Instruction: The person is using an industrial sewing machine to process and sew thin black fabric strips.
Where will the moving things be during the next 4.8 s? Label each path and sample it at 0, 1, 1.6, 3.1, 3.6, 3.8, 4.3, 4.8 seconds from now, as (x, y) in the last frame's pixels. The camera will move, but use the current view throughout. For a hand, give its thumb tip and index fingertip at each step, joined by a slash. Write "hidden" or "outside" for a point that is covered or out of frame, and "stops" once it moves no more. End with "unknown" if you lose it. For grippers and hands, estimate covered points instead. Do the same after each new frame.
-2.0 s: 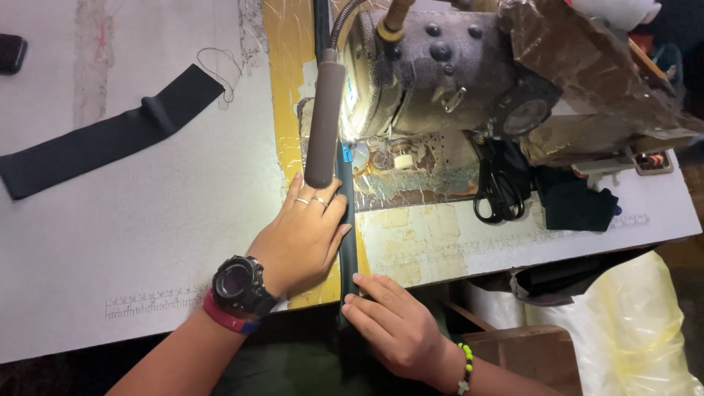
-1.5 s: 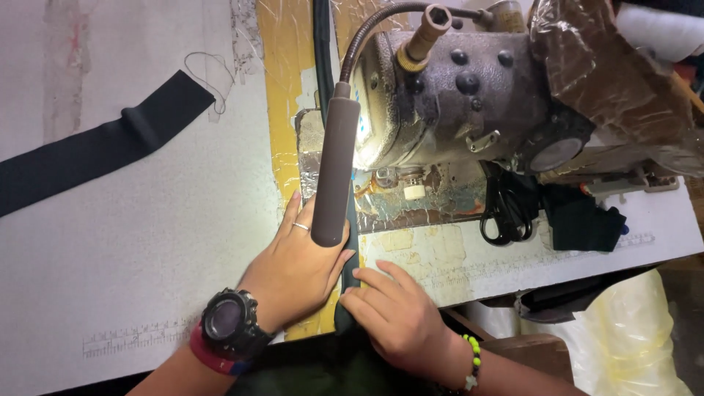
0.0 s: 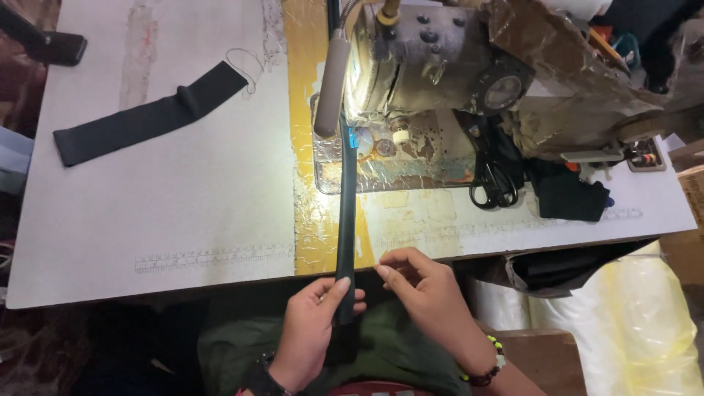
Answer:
long folded black fabric strip: (348, 198) (358, 217) (359, 217) (349, 183) (347, 151) (350, 144) (346, 124) (344, 120)
left hand: (346, 280)/(355, 287) (360, 318)/(370, 331) (361, 326)/(367, 336) (358, 212)/(348, 182) (359, 211)/(346, 185) (355, 210)/(347, 183) (344, 209)/(353, 189) (346, 199)/(354, 185)
right hand: (381, 271)/(378, 269) (384, 302)/(363, 300) (381, 324)/(377, 311) (363, 335)/(356, 332) (361, 268)/(354, 268) (360, 241)/(356, 243) (352, 203)/(346, 198) (354, 190)/(353, 181)

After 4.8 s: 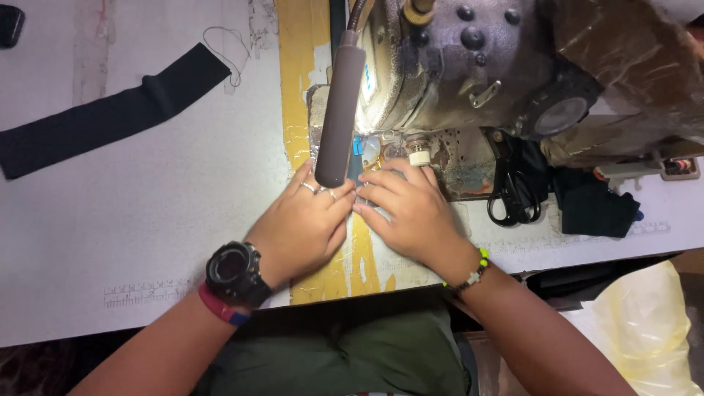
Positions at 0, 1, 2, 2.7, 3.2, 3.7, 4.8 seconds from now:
long folded black fabric strip: (354, 154) (368, 144) stops
flat black fabric strip: (116, 116) (116, 116) (197, 218) (213, 205) stops
long black fabric strip: hidden hidden hidden (61, 153) (202, 250) (387, 301) (357, 279)
left hand: (348, 215)/(358, 196) (325, 145)/(329, 151) (278, 229)/(268, 241) (38, 134)/(31, 129) unknown
right hand: (358, 204)/(357, 193) (572, 193)/(617, 165) (408, 235)/(407, 228) (409, 245)/(404, 242) outside/(179, 379) (353, 336)/(345, 304) (353, 322)/(354, 318)

